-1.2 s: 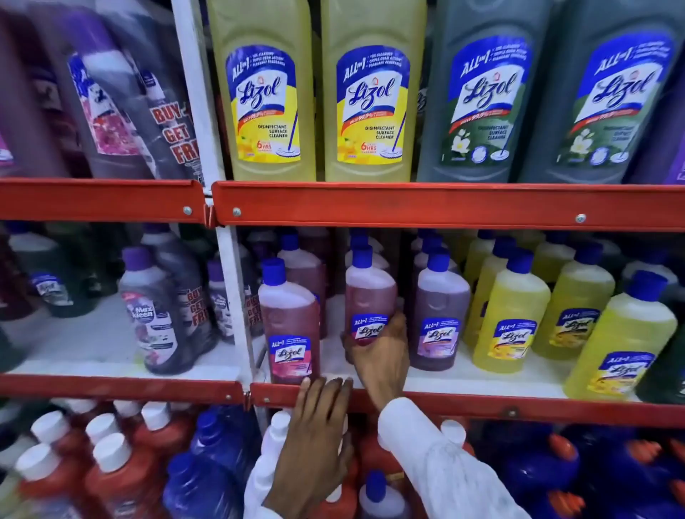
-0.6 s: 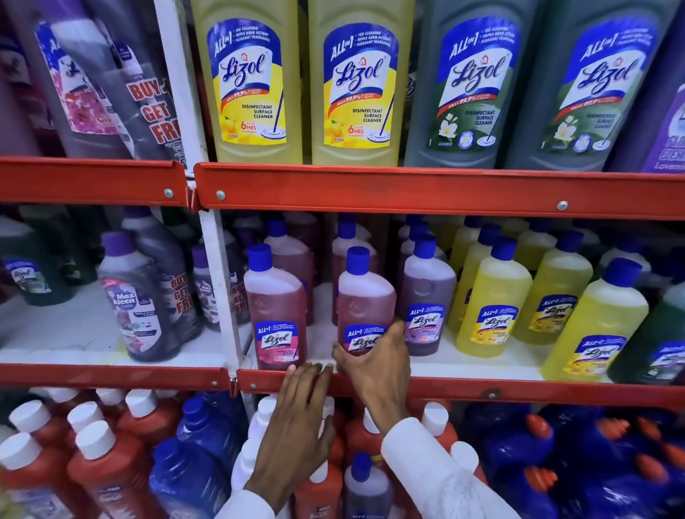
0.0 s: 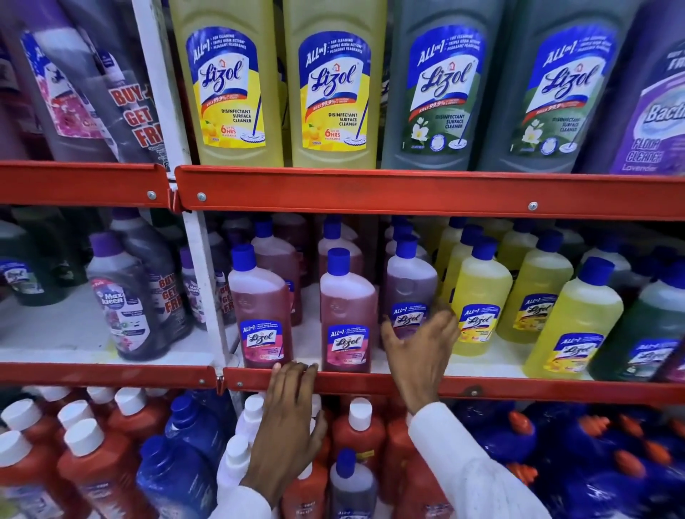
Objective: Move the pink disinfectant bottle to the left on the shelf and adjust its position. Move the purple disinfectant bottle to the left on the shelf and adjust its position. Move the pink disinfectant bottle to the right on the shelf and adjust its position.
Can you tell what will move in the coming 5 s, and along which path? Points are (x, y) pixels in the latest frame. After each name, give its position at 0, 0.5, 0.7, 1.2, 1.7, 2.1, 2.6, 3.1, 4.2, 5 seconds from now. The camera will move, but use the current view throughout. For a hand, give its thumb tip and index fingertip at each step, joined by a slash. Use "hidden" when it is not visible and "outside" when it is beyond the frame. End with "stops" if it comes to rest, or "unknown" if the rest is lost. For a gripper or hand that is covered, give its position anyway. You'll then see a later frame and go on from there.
purple Lizol disinfectant bottle: (408, 296) (413, 303) (415, 310) (416, 316) stops
yellow Lizol disinfectant bottle: (478, 300) (478, 300) (478, 300) (478, 300) (478, 296) (485, 306) (492, 315) stops
left hand: (321, 414)/(317, 370) (321, 418)/(316, 371) (321, 418)/(315, 372) (321, 416)/(314, 371) (323, 414)/(315, 371) (324, 409)/(314, 373) (323, 409)/(313, 374) (327, 375)/(316, 345) (324, 361)/(319, 334) (319, 361)/(311, 334)
right hand: (383, 319)/(436, 305) (379, 331)/(432, 315) (380, 344)/(436, 326) (400, 345)/(457, 321) (436, 322)/(500, 312) (446, 336)/(502, 327) (450, 343)/(518, 335) (363, 373)/(379, 341) (351, 367)/(359, 333) (357, 371)/(365, 336)

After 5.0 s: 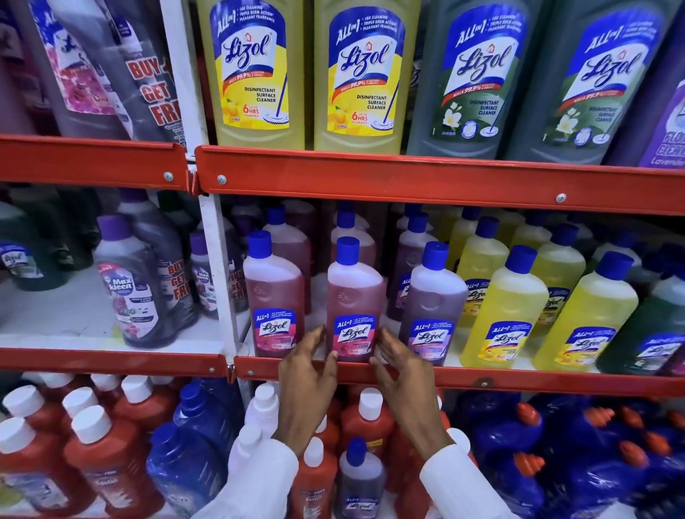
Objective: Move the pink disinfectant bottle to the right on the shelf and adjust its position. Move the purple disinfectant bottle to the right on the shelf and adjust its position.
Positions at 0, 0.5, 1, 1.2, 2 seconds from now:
left hand: (333, 351)/(324, 324) (413, 357)/(399, 327) (412, 357)/(404, 330) (412, 357)/(402, 331) (486, 371)/(482, 349)
right hand: (370, 361)/(378, 327) (450, 375)/(454, 339) (443, 371)/(446, 331) (443, 369)/(446, 331) (520, 372)/(532, 347)

